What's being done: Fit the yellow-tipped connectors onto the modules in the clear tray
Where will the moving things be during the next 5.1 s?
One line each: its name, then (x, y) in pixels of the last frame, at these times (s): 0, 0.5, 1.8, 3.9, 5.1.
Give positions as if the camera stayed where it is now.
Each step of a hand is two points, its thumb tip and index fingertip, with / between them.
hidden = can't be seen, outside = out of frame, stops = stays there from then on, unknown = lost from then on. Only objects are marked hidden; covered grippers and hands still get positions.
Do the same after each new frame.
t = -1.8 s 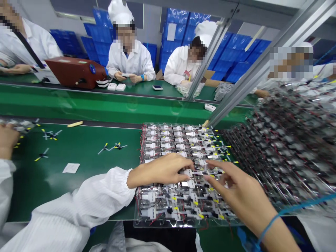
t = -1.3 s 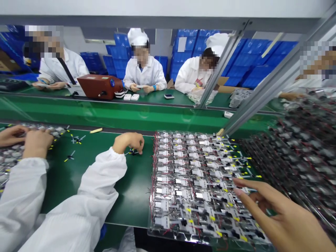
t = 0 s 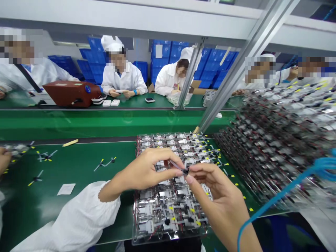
yellow-tipped black connector: (185, 171) (196, 165) (183, 164) (182, 167) hidden
left hand: (182, 174)/(184, 171) (179, 165)/(183, 165) (181, 174)/(184, 162) (181, 172)/(185, 161) (155, 164)/(159, 161)
right hand: (190, 175)/(191, 172) (201, 168)/(196, 164) (187, 166)/(184, 168) (186, 168)/(184, 171) (198, 185)/(193, 181)

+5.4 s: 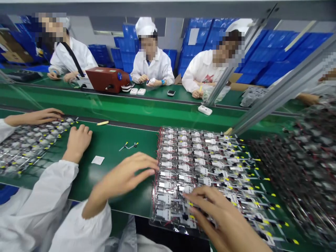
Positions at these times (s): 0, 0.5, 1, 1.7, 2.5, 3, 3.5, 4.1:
yellow-tipped black connector: (125, 146) (125, 146) (140, 145) (214, 167) (212, 161) (218, 163) (206, 156) (204, 158)
left hand: (154, 173)/(160, 172) (123, 158)/(124, 152) (141, 147)/(142, 146) (209, 168)/(212, 169) (194, 160)/(204, 162) (204, 164)/(204, 161) (201, 162)/(204, 156) (202, 163)/(204, 158)
right hand: (194, 204)/(182, 198) (206, 208)/(195, 200) (251, 212)/(238, 195) (224, 174)/(219, 168) (224, 168)/(217, 166) (230, 167)/(223, 166) (211, 156)/(207, 158) (209, 158)/(206, 160)

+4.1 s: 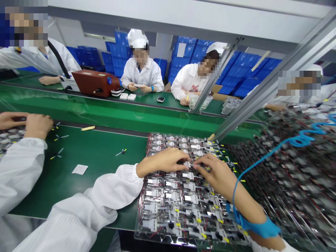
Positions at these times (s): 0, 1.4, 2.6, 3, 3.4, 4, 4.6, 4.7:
yellow-tipped black connector: (191, 164) (191, 163) (195, 162) (199, 165) hidden hidden hidden hidden
yellow-tipped black connector: (123, 152) (123, 152) (123, 152) (123, 152) (123, 152) (169, 158) (199, 157) (196, 158)
left hand: (188, 169)/(190, 164) (188, 169)/(190, 164) (188, 171)/(192, 162) (189, 169)/(189, 163) (117, 156)/(118, 149) (167, 159)/(167, 161) (179, 155)/(188, 159) (178, 156)/(188, 159)
right hand: (195, 164)/(192, 166) (195, 163)/(193, 166) (202, 164)/(199, 159) (212, 167)/(208, 165) (221, 177)/(215, 172) (207, 179)/(196, 169) (202, 156)/(199, 156) (200, 158)/(198, 157)

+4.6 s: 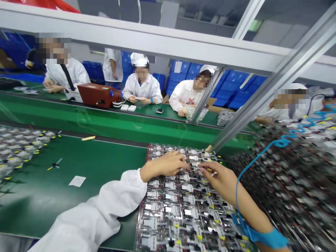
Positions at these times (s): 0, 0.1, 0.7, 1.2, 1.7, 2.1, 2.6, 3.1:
yellow-tipped black connector: (197, 168) (194, 169) (188, 164) (188, 165) stops
left hand: (178, 166)/(188, 170) (178, 167)/(187, 170) (187, 172)/(189, 164) stops
right hand: (201, 168)/(197, 167) (199, 169)/(197, 169) (191, 163)/(188, 164) (191, 166)/(189, 167) (190, 166)/(188, 167) (190, 166)/(188, 167) (191, 167)/(189, 169) (191, 168)/(189, 170)

